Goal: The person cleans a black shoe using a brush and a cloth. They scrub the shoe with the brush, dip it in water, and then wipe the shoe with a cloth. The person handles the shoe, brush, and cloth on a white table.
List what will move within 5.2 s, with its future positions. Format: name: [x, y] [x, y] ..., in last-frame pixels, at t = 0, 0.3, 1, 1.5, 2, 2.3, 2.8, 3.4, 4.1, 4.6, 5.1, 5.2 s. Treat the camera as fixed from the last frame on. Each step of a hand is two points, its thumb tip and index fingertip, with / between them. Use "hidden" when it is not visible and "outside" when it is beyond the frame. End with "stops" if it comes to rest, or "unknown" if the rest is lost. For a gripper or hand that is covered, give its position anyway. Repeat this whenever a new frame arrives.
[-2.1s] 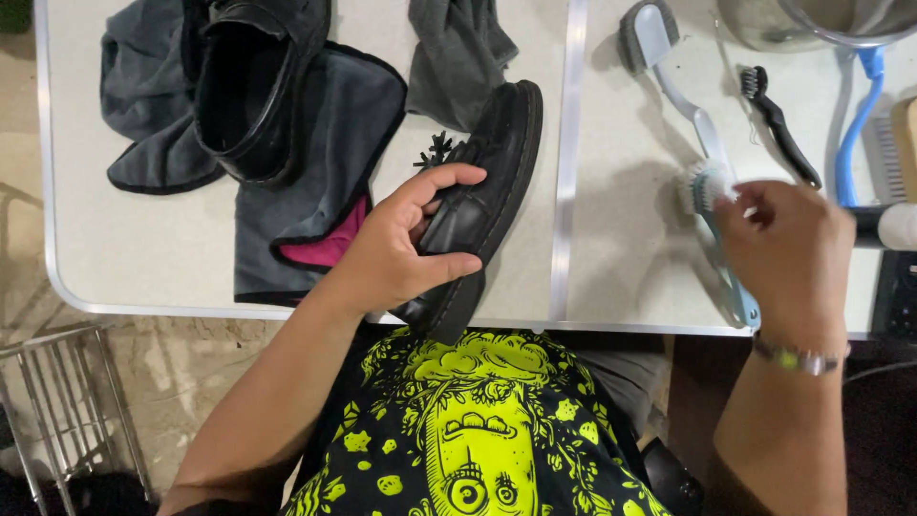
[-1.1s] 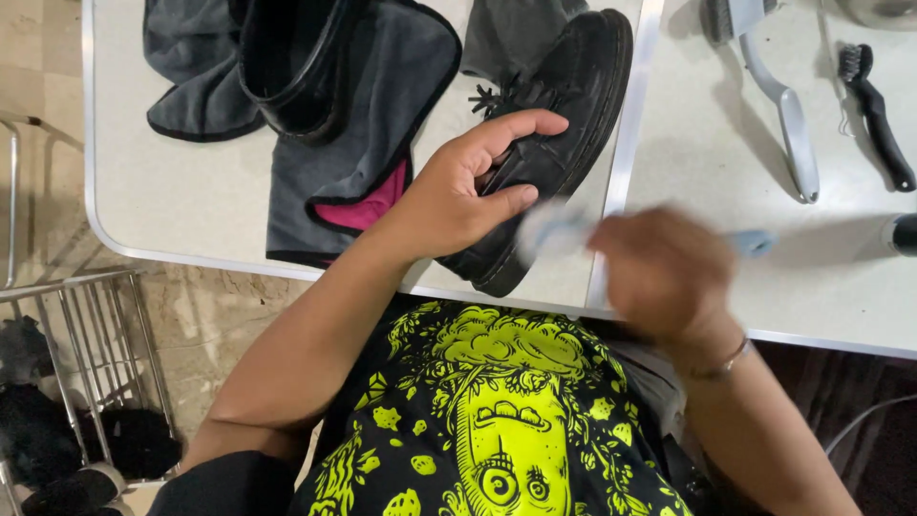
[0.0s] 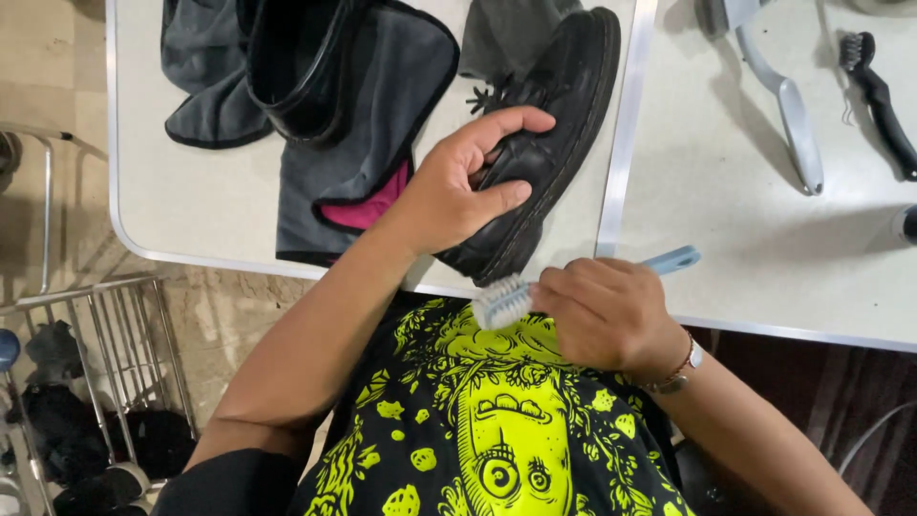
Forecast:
black leather tassel loafer: [537, 149] [527, 145] [536, 151] [531, 151] [518, 177] [525, 161] [523, 166] [527, 172] [526, 170] [530, 163] [534, 169] [526, 173]
light blue brush with white bristles: [580, 284] [641, 183] [634, 189] [626, 209] [646, 181] [680, 65] [661, 70] [662, 44] [639, 10] [700, 92] [714, 166] [716, 166]
left hand: [529, 192]/[549, 127] [525, 181]/[536, 116] [528, 197]/[541, 122] [524, 193]/[535, 119] [517, 193]/[517, 121] [521, 199]/[521, 128] [518, 195]/[523, 122] [527, 197]/[535, 125] [524, 195]/[533, 125] [529, 224]/[571, 164] [475, 271]/[526, 288] [481, 281]/[507, 311]
right hand: [539, 285]/[547, 304] [628, 167]/[617, 189] [610, 165]/[603, 186] [600, 201]/[591, 217] [626, 170]/[616, 193] [657, 38]/[651, 61] [642, 37]/[642, 71] [639, 25]/[637, 49] [628, 2]/[627, 23] [662, 60]/[643, 45] [655, 154]/[681, 119] [660, 159]/[684, 119]

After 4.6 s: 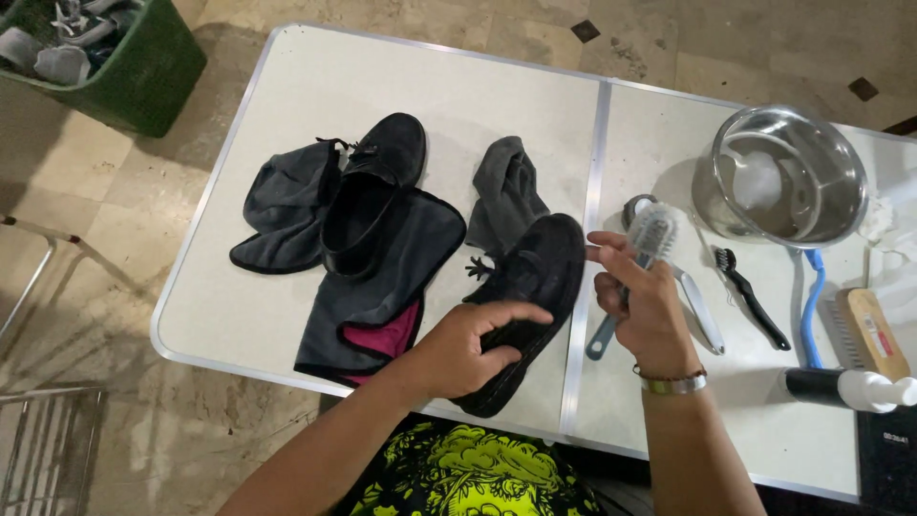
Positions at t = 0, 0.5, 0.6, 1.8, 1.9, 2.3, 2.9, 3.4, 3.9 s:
black leather tassel loafer: [523, 308] [524, 312] [519, 315] [462, 314] [466, 321] [473, 326] [478, 320] [479, 326] [479, 334]
light blue brush with white bristles: [630, 275] [642, 322] [644, 323] [627, 298] [626, 306] [623, 309] [628, 306] [612, 309] [703, 274]
left hand: [521, 351]/[551, 311] [474, 387]/[516, 403] [481, 394]/[502, 419] [491, 354]/[495, 331] [503, 344]/[505, 321] [518, 351]/[525, 328] [528, 333]/[507, 293] [506, 345]/[519, 311] [530, 370]/[517, 340]
right hand: [606, 253]/[593, 242] [605, 311]/[620, 291] [609, 315]/[622, 291] [623, 303]/[634, 268] [630, 310]/[639, 273] [627, 311]/[633, 291] [635, 307]/[642, 272] [614, 299]/[607, 264] [697, 283]/[720, 243]

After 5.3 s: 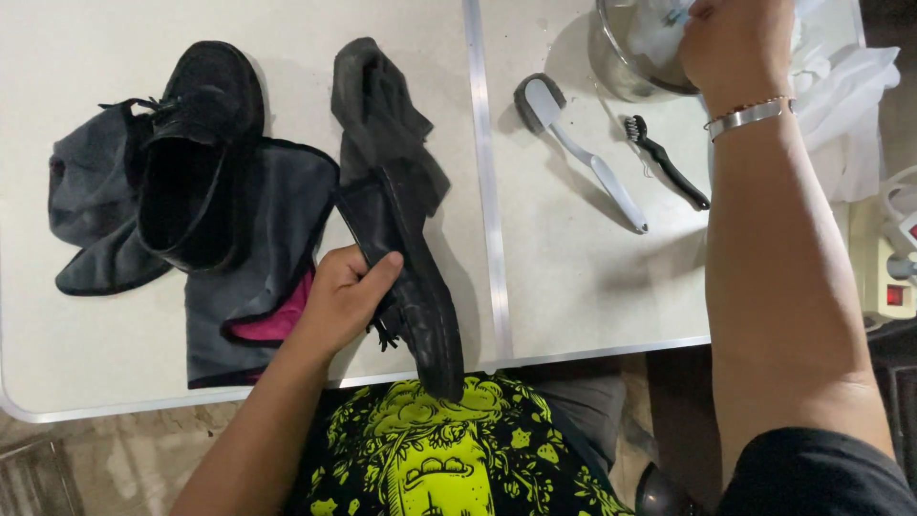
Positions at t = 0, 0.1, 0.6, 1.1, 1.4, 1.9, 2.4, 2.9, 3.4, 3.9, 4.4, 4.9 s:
black leather tassel loafer: [410, 280] [410, 279] [402, 278] [390, 318] [388, 320] [387, 323] [389, 318] [391, 312] [396, 303] [396, 300] [395, 287] [399, 283]
light blue brush with white bristles: [676, 17] [679, 10] [602, 106] [504, 229] [495, 236] [479, 266] [477, 239] [461, 295] [454, 376] [446, 370] [447, 340] [484, 270]
left hand: [398, 257]/[389, 292] [397, 257]/[384, 290] [379, 244]/[385, 254] [386, 272]/[394, 294] [384, 272]/[387, 300] [385, 276]/[392, 293] [380, 266]/[385, 296] [386, 272]/[381, 291] [380, 268]/[382, 289] [378, 262]/[377, 287] [379, 255]/[361, 273] [384, 253]/[371, 266]
right hand: [719, 19]/[696, 24] [714, 18]/[694, 21] [733, 15]/[738, 27] [489, 218]/[483, 222] [481, 225]/[477, 246] [463, 263]/[453, 282] [467, 227]/[464, 250] [444, 295]/[440, 307] [451, 408]/[467, 416] [439, 360]/[430, 383] [443, 341]/[437, 358] [469, 256]/[473, 280]

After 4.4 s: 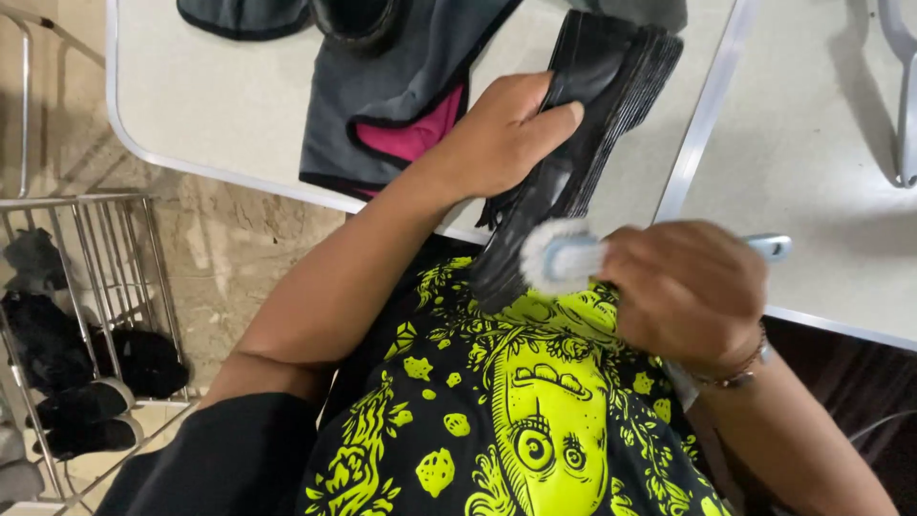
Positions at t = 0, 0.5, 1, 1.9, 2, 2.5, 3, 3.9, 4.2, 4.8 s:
black leather tassel loafer: [573, 161] [575, 157] [582, 154] [657, 89] [652, 91] [639, 103] [637, 104] [645, 157] stops
light blue brush with white bristles: [645, 254] [708, 177] [622, 305] [771, 229] [766, 225] [715, 266] [732, 217] [775, 172] [722, 238] [709, 236]
left hand: [576, 108]/[542, 126] [581, 108]/[553, 121] [580, 105]/[547, 121] [694, 129]/[723, 43] [628, 200]/[746, 58] [623, 194]/[701, 87] [620, 190]/[690, 84] [682, 128]/[645, 82] [684, 115]/[650, 85] [682, 112]/[653, 80]
right hand: [643, 253]/[616, 270] [697, 151]/[679, 186] [579, 300]/[579, 316] [777, 210]/[779, 203] [775, 197]/[772, 189] [709, 261]/[708, 241] [732, 209]/[729, 190] [782, 156]/[774, 148] [718, 224]/[716, 214] [712, 224]/[710, 209]

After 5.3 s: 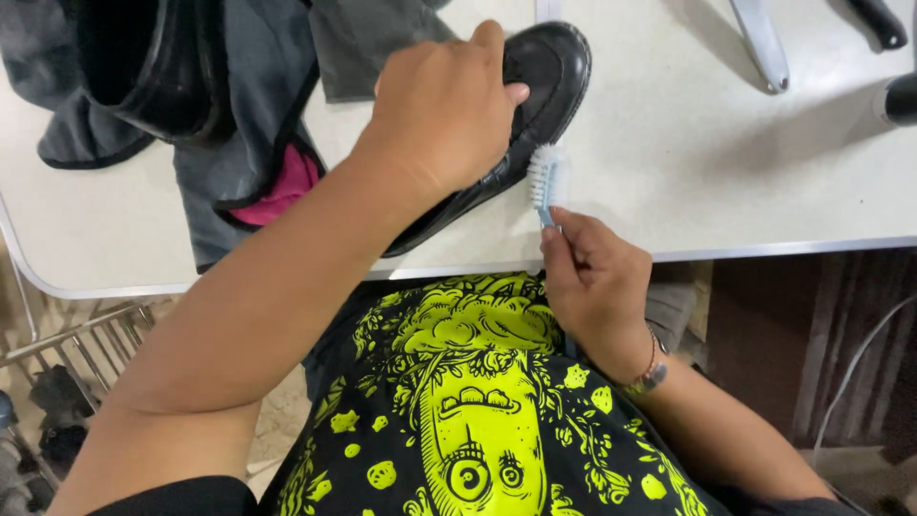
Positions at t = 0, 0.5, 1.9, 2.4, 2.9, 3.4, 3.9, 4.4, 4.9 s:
black leather tassel loafer: [502, 143] [503, 147] [431, 186] [434, 184] [439, 181] [459, 196] [469, 193] [460, 194] [459, 206]
light blue brush with white bristles: [553, 236] [589, 191] [593, 145] [623, 152] [668, 150] [524, 131] [608, 157] [557, 149] [685, 190]
left hand: [518, 90]/[478, 69] [518, 94]/[479, 77] [478, 228]/[503, 182] [474, 228]/[504, 183] [471, 229]/[513, 184] [489, 229]/[518, 194] [479, 239]/[529, 204] [472, 240]/[520, 195] [458, 258]/[530, 209]
right hand: [550, 232]/[551, 220] [588, 168]/[584, 168] [560, 133]/[549, 161] [589, 139]/[570, 162] [609, 154]/[604, 154] [482, 138]/[468, 144] [567, 166]/[559, 168] [520, 160]/[500, 153] [664, 201]/[656, 208]

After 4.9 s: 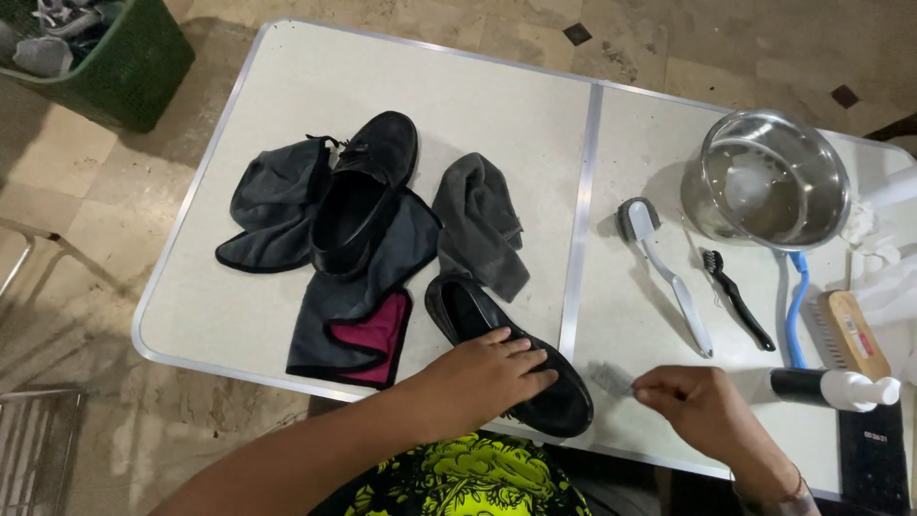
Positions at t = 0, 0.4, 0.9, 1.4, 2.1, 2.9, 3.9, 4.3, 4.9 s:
black leather tassel loafer: [510, 355] [511, 356] [503, 371] [438, 333] [494, 333] [484, 335] [480, 343] stops
light blue brush with white bristles: [652, 393] [535, 228] [536, 251] [590, 387] [596, 332] [624, 288] [624, 288] [624, 292] [582, 319]
small grey cloth: [480, 224] [480, 224] [537, 249] [573, 362] [595, 354] [595, 354] [595, 354] [595, 354] [591, 348]
left hand: [497, 394]/[557, 370] [565, 393]/[499, 355] [511, 398]/[515, 352] [429, 320]/[410, 286] [523, 336]/[506, 303] [503, 315]/[505, 290] [542, 347]/[497, 324] [506, 356]/[525, 302] [504, 353]/[511, 350]
right hand: [640, 392]/[634, 397] [503, 242]/[523, 242] [523, 263]/[522, 236] [579, 387]/[567, 359] [596, 339]/[608, 301] [809, 308]/[810, 268] [633, 310]/[644, 294] [624, 306]/[629, 290] [576, 325]/[583, 326]

